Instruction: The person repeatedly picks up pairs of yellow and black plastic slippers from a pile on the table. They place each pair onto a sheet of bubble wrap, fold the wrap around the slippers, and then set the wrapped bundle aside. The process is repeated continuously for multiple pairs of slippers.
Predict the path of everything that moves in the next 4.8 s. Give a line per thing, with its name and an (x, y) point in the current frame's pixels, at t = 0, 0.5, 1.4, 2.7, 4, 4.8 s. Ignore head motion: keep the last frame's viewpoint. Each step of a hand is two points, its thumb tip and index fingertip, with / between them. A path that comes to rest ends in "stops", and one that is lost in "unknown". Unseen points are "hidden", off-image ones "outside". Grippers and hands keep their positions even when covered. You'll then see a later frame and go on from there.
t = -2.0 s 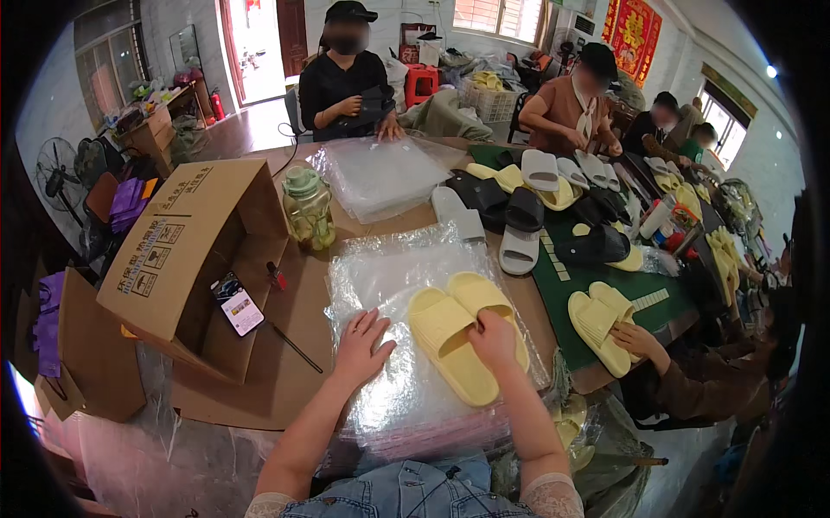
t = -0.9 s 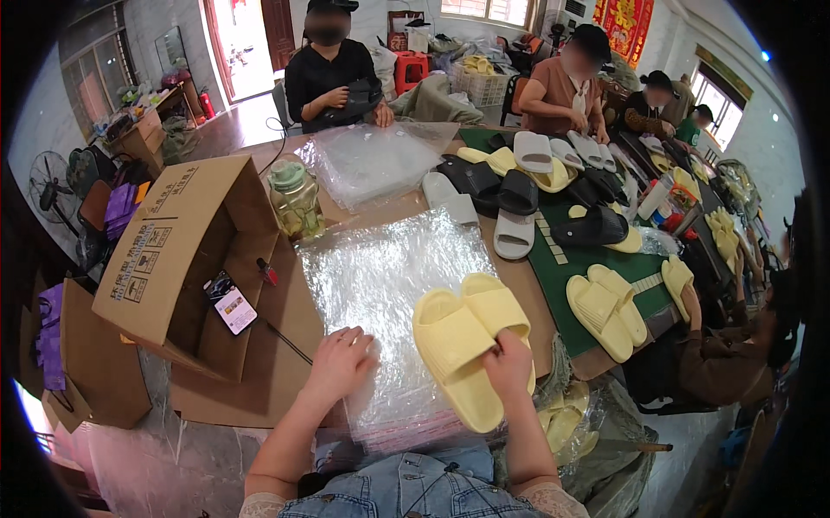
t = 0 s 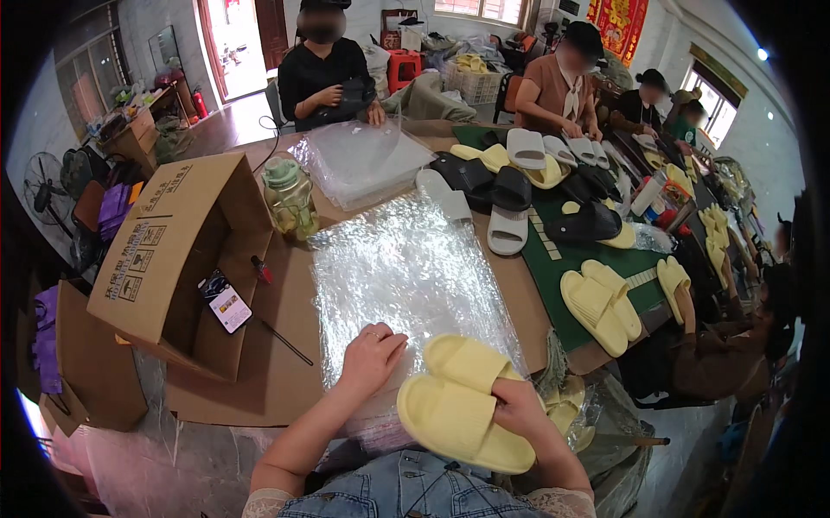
pair of yellow slippers: (467, 404) (433, 363) (422, 330) stops
left hand: (403, 346)/(402, 339) (437, 394)/(451, 381) (381, 339)/(376, 304) (384, 348)/(373, 303) (384, 349)/(373, 304) unknown
right hand: (480, 405)/(482, 394) (440, 371)/(452, 365) (418, 341)/(431, 316) (422, 340)/(432, 324) stops

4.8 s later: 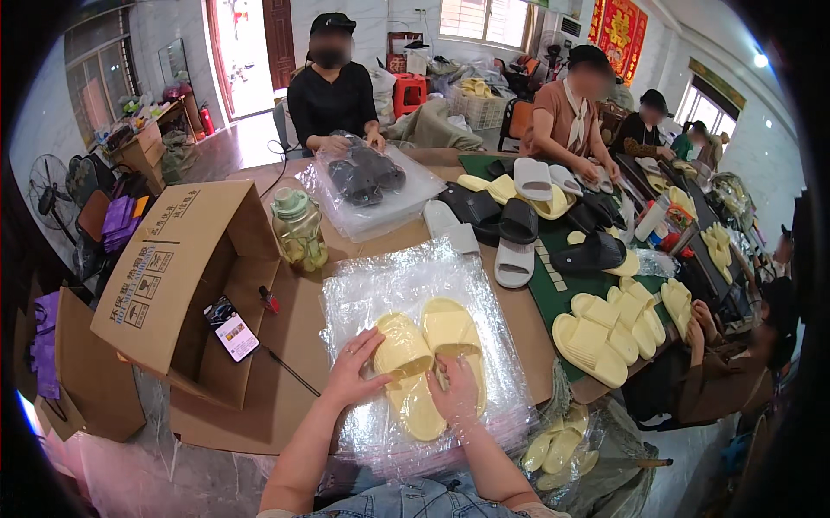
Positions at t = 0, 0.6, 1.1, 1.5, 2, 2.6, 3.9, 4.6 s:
right hand: (429, 373)/(439, 357) (429, 373)/(440, 358) (429, 374)/(439, 358) (430, 374)/(439, 358) (430, 374)/(439, 358) (429, 375)/(439, 358) (429, 375)/(439, 358) (484, 468)/(474, 456)

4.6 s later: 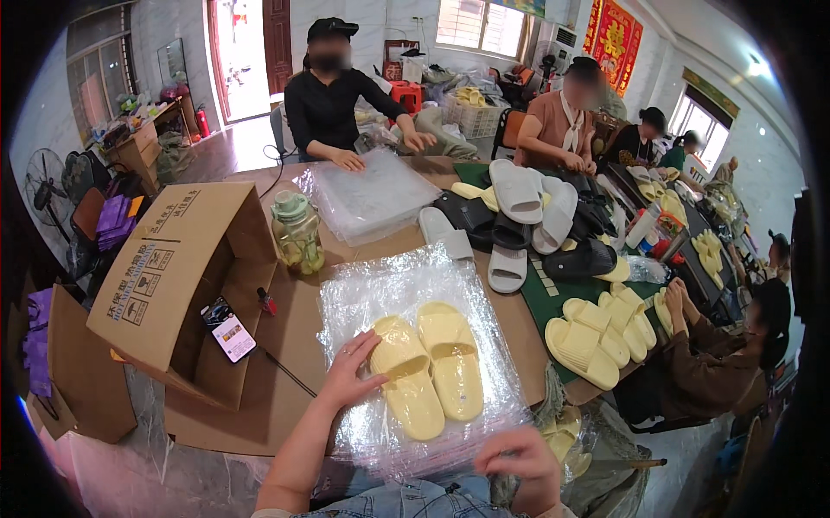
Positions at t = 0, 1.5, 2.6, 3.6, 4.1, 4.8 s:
pair of yellow slippers: (427, 368) (423, 364) (553, 475) hidden hidden hidden
pair of yellow slippers: (586, 342) (586, 342) (586, 342) (569, 336) (569, 384) (475, 440)
clear plastic bag: (421, 359) (424, 356) (555, 471) hidden hidden hidden
left hand: (386, 381)/(378, 338) (375, 365)/(371, 332) (378, 375)/(374, 346) (378, 368)/(367, 345) (407, 424)/(410, 386) (416, 388)/(420, 366)
right hand: (481, 465)/(471, 454) (428, 365)/(437, 368) (545, 483)/(555, 482) (577, 341)/(588, 336) (571, 390)/(580, 385) (485, 445)/(489, 434)

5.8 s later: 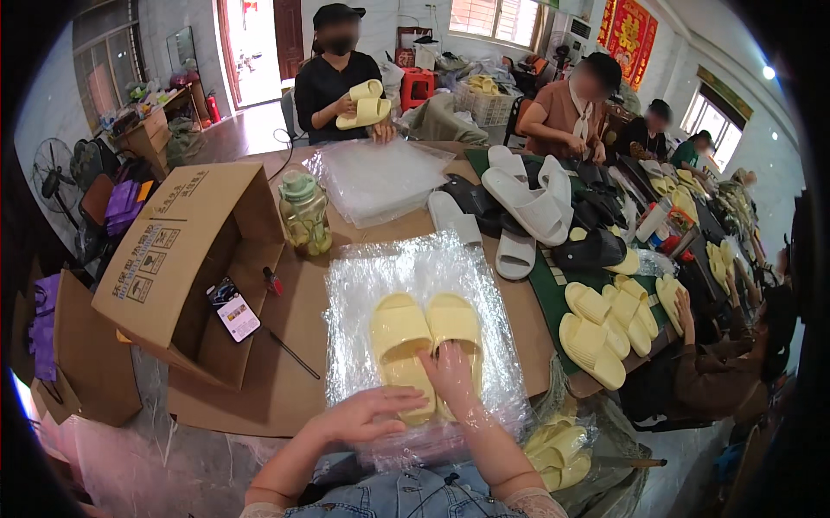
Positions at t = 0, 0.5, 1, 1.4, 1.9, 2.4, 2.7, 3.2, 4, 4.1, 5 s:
pair of yellow slippers: (425, 352) (430, 351) (428, 351) (428, 351) (427, 350) (429, 353) (430, 356) (427, 353) (424, 349) (423, 350) (444, 362)
left hand: (404, 426)/(424, 401) (392, 348)/(392, 316) (386, 349)/(386, 317) (384, 348)/(384, 316) (385, 348)/(383, 316) (387, 347)/(386, 316) (393, 348)/(391, 316) (399, 346)/(394, 314) (401, 353)/(396, 312) (402, 352)/(398, 312) (390, 340)/(383, 312)
right hand: (422, 352)/(436, 353) (419, 352)/(435, 354) (417, 351)/(435, 354) (414, 351)/(431, 350) (413, 351)/(430, 352) (417, 375)/(433, 356) (449, 466)/(436, 445) (429, 360)/(450, 359) (430, 347)/(443, 352) (429, 345)/(441, 353) (449, 365)/(461, 372)

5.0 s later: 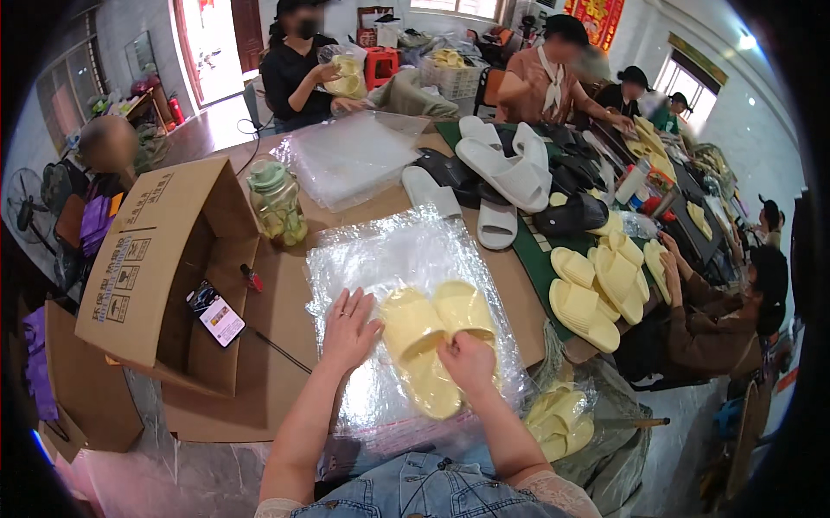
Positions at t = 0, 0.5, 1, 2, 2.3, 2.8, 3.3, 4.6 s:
pair of yellow slippers: (438, 342) (605, 418) (557, 403) hidden hidden hidden hidden hidden
pair of yellow slippers: (584, 298) (584, 298) (584, 298) (576, 292) (534, 298) (467, 403) (466, 334) (436, 374)
clear plastic bag: (428, 330) (606, 415) (559, 403) hidden hidden hidden hidden hidden
left hand: (380, 325)/(369, 297) (369, 331)/(363, 301) (365, 330)/(359, 302) (374, 330)/(364, 303) (377, 329)/(367, 302) (380, 329)/(367, 301) (404, 383)/(396, 345) (454, 400)/(468, 368)
right hand: (443, 344)/(456, 350) (602, 419)/(601, 427) (552, 388)/(557, 393) (582, 299)/(585, 289) (540, 294)/(545, 293) (474, 395)/(462, 376) (466, 332)/(473, 325) (440, 380)/(444, 367)

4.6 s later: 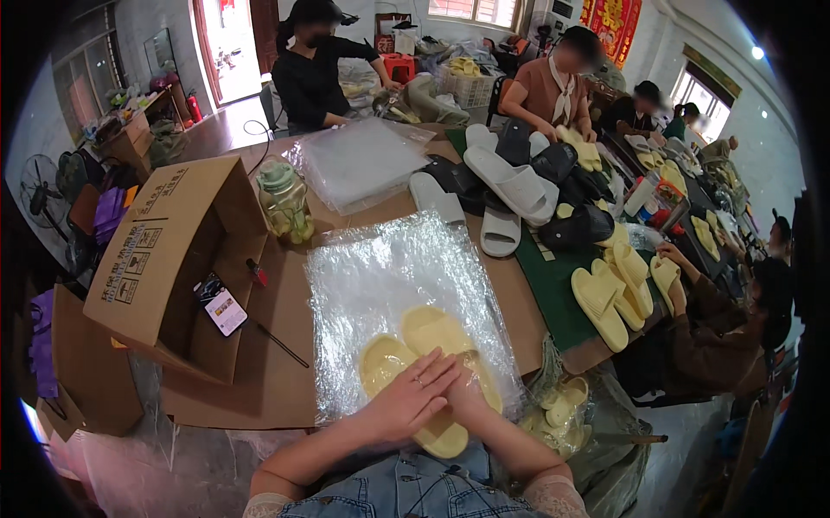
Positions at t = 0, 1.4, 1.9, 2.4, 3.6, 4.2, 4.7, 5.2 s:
pair of yellow slippers: (428, 376) (415, 336) (415, 336) (414, 337) (415, 337) (413, 335) (427, 342) (599, 413)
clear plastic bag: (410, 326) (409, 322) (409, 324) (409, 324) (410, 324) (409, 326) (420, 331) (602, 409)
left hand: (443, 401)/(459, 371) (383, 344)/(380, 313) (384, 343)/(381, 312) (384, 343)/(381, 312) (383, 341)/(380, 310) (368, 329)/(356, 295) (373, 333)/(361, 301) (368, 338)/(358, 309)
right hand: (434, 383)/(439, 369) (411, 343)/(421, 331) (411, 344)/(422, 331) (411, 342)/(421, 331) (419, 376)/(426, 345) (425, 352)/(443, 336) (424, 340)/(435, 343) (603, 416)/(600, 425)

